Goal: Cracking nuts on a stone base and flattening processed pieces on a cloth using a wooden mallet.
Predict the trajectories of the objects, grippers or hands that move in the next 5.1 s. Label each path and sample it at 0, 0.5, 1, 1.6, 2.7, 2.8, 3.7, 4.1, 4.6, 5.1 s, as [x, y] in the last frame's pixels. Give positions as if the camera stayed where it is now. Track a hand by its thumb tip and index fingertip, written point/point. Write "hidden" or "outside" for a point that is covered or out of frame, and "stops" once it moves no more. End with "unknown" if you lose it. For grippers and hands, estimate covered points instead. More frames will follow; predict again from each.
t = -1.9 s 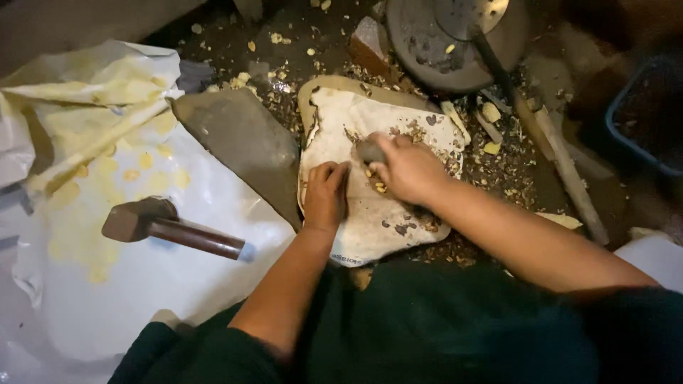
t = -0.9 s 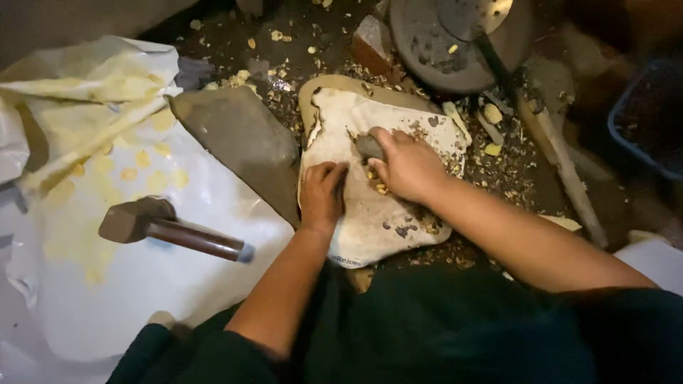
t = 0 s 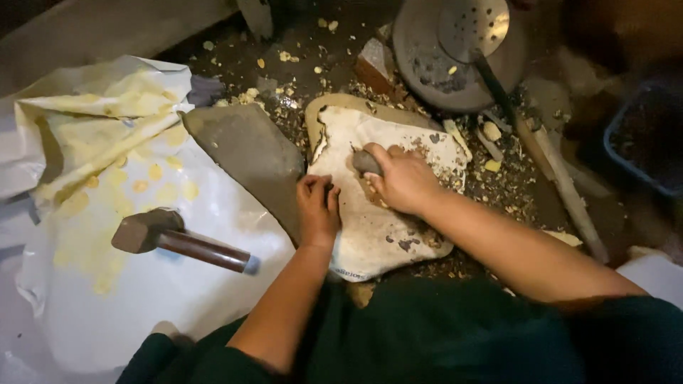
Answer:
round grey stone: [366, 161] [369, 185] [362, 167] [388, 159] [424, 162] stops
left hand: [338, 187]/[332, 181] [343, 181]/[349, 176] [353, 190]/[343, 165] [357, 194]/[348, 168] [385, 220]/[363, 185] [384, 222]/[364, 184] [393, 231]/[367, 187] [391, 250]/[369, 187] stops
right hand: [373, 182]/[370, 156] [375, 199]/[375, 176] [370, 181]/[370, 157] [394, 176]/[385, 153] [407, 197]/[401, 190] [417, 202]/[410, 195] [403, 202]/[402, 200] [384, 188]/[382, 183] [390, 172]/[394, 170] [391, 211]/[394, 200]

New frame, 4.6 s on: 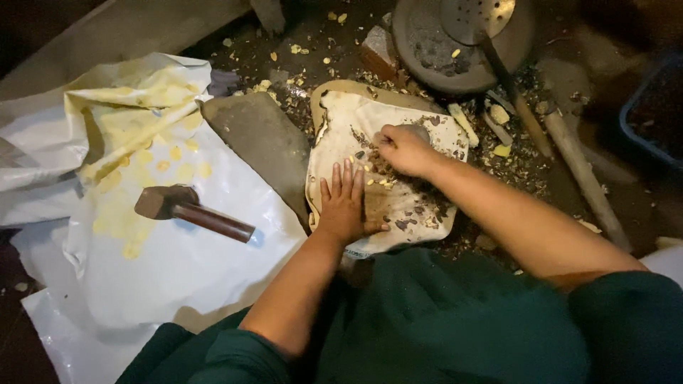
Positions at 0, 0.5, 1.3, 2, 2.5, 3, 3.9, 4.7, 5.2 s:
handful of yellow nut kernels: [369, 173] [369, 173] [369, 173] [369, 173] [369, 173] [368, 172] [366, 171] [384, 168] [331, 166]
left hand: [385, 230]/[360, 168] [382, 228]/[358, 167] [373, 207]/[359, 167] [355, 182]/[363, 177] [353, 174]/[360, 164] [361, 176]/[368, 169] [350, 157]/[371, 155] [378, 169]/[382, 163] [326, 145]/[337, 152]
right hand: [380, 151]/[385, 150] [384, 192]/[388, 181] [389, 177]/[385, 173] [388, 174]/[392, 174] [386, 181]/[385, 176] [389, 180]/[389, 176] [379, 179]/[371, 168] [400, 161]/[395, 154] [383, 157]/[382, 153]

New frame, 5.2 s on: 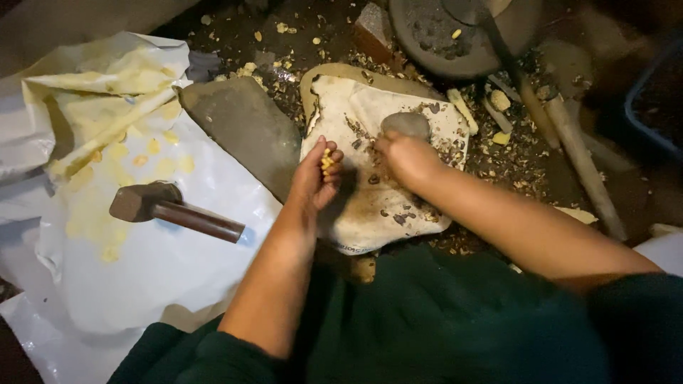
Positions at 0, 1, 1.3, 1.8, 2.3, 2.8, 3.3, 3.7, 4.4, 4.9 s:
brown square-headed mallet: [169, 211] [169, 211] [169, 211] [169, 211] [169, 211] [169, 211] [165, 203] [214, 203] [172, 208] [156, 211]
handful of yellow nut kernels: [327, 161] [335, 163] [344, 164] [355, 165] [324, 148] [254, 139] hidden hidden hidden hidden
left hand: [321, 137]/[333, 145] [323, 138]/[342, 118] [331, 139]/[355, 108] [366, 161]/[365, 133] [318, 132]/[321, 121] [254, 96]/[273, 112] [86, 239]/[92, 233] [117, 251]/[117, 245] [113, 262]/[109, 256] [111, 264]/[108, 264]
right hand: [383, 151]/[380, 145] [387, 132]/[387, 129] [368, 159]/[367, 151] [375, 150]/[380, 143] [377, 182]/[371, 169] [377, 157]/[379, 150] [160, 224]/[171, 198] [192, 228]/[209, 208] [157, 232]/[167, 208] [142, 242]/[154, 215]

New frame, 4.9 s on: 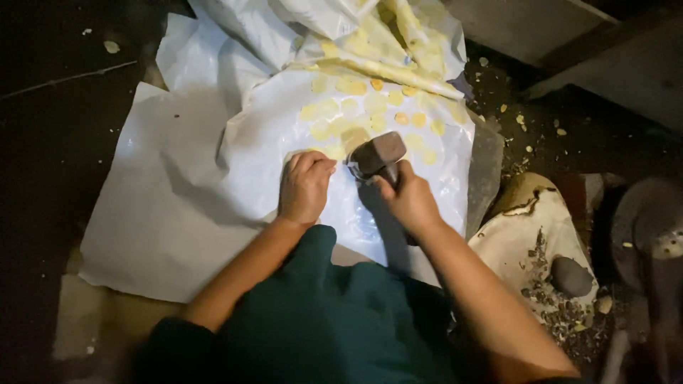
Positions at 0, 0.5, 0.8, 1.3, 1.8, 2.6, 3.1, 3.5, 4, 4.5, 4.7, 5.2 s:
brown square-headed mallet: [381, 162] [366, 169] [370, 158] [365, 158] [351, 173] [355, 165] [350, 154] [313, 139] [316, 131] [417, 212] [428, 204] [423, 201]
white plastic sheet with yellow stains: [347, 128] [347, 128] [347, 128] [347, 128] [347, 128] [347, 128] [347, 128] [347, 128] [347, 128] [353, 138] [360, 138] [407, 136]
left hand: [336, 169]/[335, 167] [319, 162]/[318, 160] [313, 171]/[310, 165] [315, 175]/[312, 173] [300, 160]/[297, 161] [290, 156]/[289, 149] [300, 152]/[295, 149] [278, 161]/[275, 160] [272, 160]/[264, 155] [236, 152]/[240, 148] [226, 155]/[232, 157] [191, 126]/[195, 122]
right hand: [376, 184]/[395, 174] [364, 195]/[384, 186] [366, 182]/[386, 172] [360, 184]/[379, 175] [349, 202]/[368, 191] [351, 187]/[371, 178] [341, 176]/[360, 166] [318, 159]/[333, 153] [309, 155]/[329, 142] [407, 229]/[425, 229] [418, 223]/[435, 226] [420, 220]/[441, 207]

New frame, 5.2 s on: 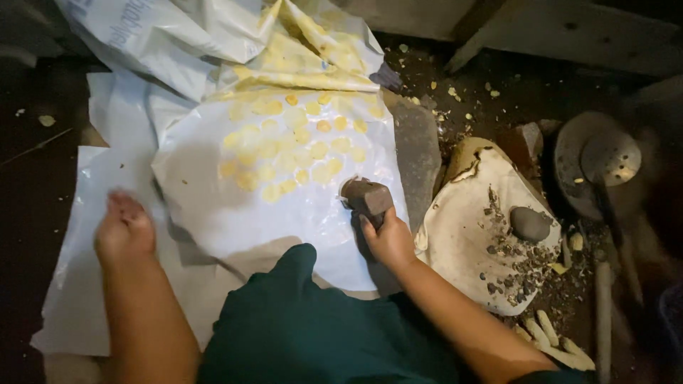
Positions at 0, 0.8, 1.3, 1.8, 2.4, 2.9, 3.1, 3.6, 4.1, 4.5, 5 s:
brown square-headed mallet: [369, 203] [448, 139] [386, 149] [407, 147] [393, 178] [392, 177] [404, 169] [378, 190] [390, 184] [413, 158] [362, 179]
left hand: [118, 198]/[122, 193] [358, 163]/[357, 159] [311, 171]/[315, 164] [363, 176]/[367, 166] [308, 165]/[308, 159] [310, 158]/[308, 164] [354, 182]/[358, 172] [326, 166]/[327, 153] [306, 167]/[303, 167] [343, 187]/[352, 162] [287, 174]/[284, 169]
right hand: [365, 223]/[383, 204] [412, 167]/[419, 179] [376, 171]/[394, 171] [394, 172]/[409, 169] [381, 204]/[402, 201] [381, 200]/[398, 202] [389, 192]/[405, 197] [369, 213]/[390, 209] [377, 209]/[393, 204] [394, 191]/[407, 197] [358, 211]/[373, 205]

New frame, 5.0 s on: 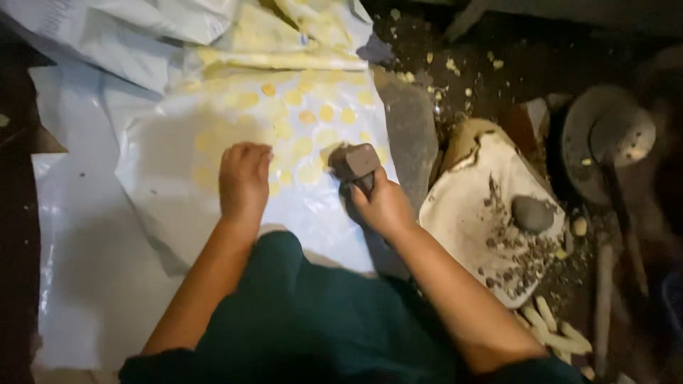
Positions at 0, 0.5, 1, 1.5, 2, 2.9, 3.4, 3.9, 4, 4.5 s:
brown square-headed mallet: [356, 167] [441, 120] [351, 172] [366, 170] [491, 207] stops
long-handled perforated metal ladle: [619, 201] [619, 201] [619, 201] [619, 201] [619, 201] outside outside outside outside outside
left hand: [279, 165]/[275, 159] [338, 174]/[342, 160] [289, 158]/[270, 124] [292, 117]/[272, 79] [483, 181]/[526, 154] [506, 244]/[515, 216] [496, 239]/[506, 214] stops
right hand: [357, 198]/[374, 191] [417, 177]/[414, 172] [350, 196]/[368, 185] [352, 202]/[369, 190] [518, 240]/[534, 208] [633, 271]/[637, 263] [664, 281]/[653, 269] [652, 274]/[662, 256] [651, 274]/[660, 256] [650, 270]/[637, 260]

